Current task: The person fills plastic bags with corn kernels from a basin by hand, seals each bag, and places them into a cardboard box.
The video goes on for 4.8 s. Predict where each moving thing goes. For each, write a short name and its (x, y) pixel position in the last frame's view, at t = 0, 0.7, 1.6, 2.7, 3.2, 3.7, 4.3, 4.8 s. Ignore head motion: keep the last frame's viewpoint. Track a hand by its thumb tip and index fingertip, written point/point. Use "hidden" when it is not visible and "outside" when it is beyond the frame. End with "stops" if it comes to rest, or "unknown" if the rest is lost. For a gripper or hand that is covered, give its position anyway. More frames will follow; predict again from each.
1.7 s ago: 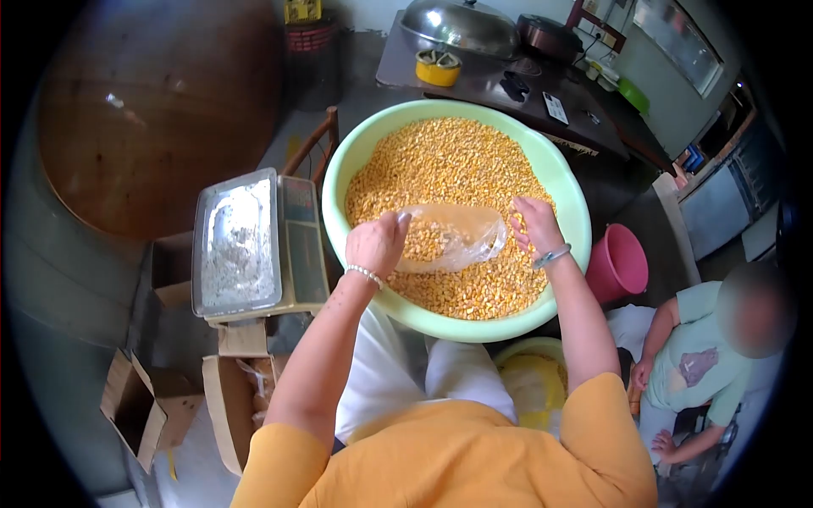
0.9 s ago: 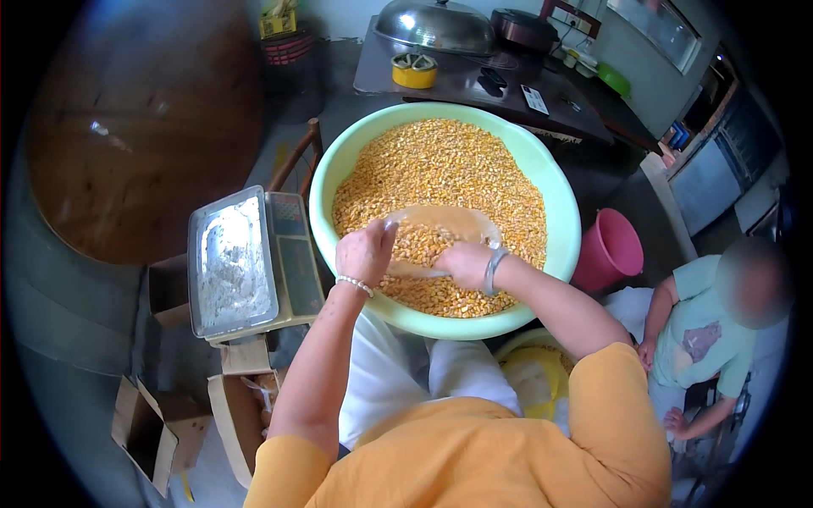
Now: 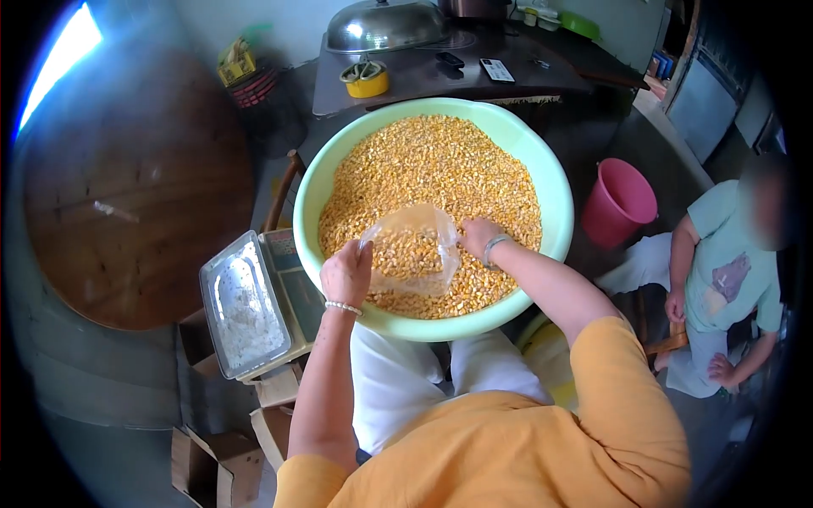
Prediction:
left hand: (370, 244)/(359, 256) (366, 246)/(358, 247) (360, 248)/(357, 250) (368, 250)/(359, 238) (364, 247)/(357, 244) stops
right hand: (460, 237)/(469, 231) (455, 227)/(463, 234) (421, 229)/(421, 229) (464, 237)/(466, 235) (453, 231)/(459, 243) (412, 202)/(420, 215) (409, 233)/(392, 235) (466, 236)/(467, 235)

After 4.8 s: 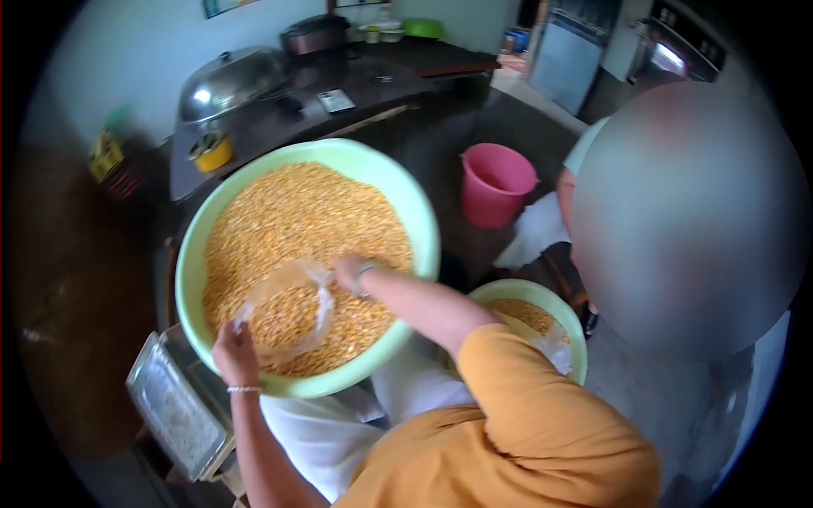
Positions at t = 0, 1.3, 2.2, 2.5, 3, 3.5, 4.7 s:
left hand: (242, 325)/(238, 326) (235, 320)/(236, 328) (244, 326)/(238, 329) (241, 325)/(237, 327) (238, 324)/(228, 318) (228, 323)/(222, 321) (242, 325)/(234, 319)
right hand: (338, 277)/(340, 275) (247, 296)/(262, 305) (312, 230)/(309, 229) (325, 279)/(331, 269) (322, 273)/(332, 276) (252, 280)/(266, 288) (324, 283)/(329, 282)

